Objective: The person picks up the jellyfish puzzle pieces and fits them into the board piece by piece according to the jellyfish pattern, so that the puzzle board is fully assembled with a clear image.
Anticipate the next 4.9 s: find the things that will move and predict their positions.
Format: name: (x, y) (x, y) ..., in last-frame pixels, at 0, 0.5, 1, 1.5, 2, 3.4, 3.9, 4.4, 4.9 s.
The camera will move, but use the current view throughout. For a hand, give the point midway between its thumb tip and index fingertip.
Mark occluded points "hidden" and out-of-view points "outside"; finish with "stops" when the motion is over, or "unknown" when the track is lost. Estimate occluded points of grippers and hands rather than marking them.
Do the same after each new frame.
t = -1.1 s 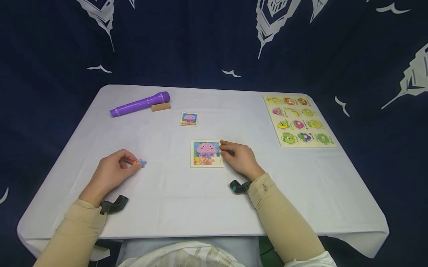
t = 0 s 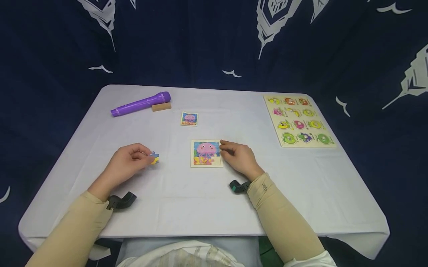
small blue and yellow jigsaw piece: (154, 158) (195, 156) (215, 158) (216, 159) stops
left hand: (158, 158) (196, 153) (219, 154) (220, 156) stops

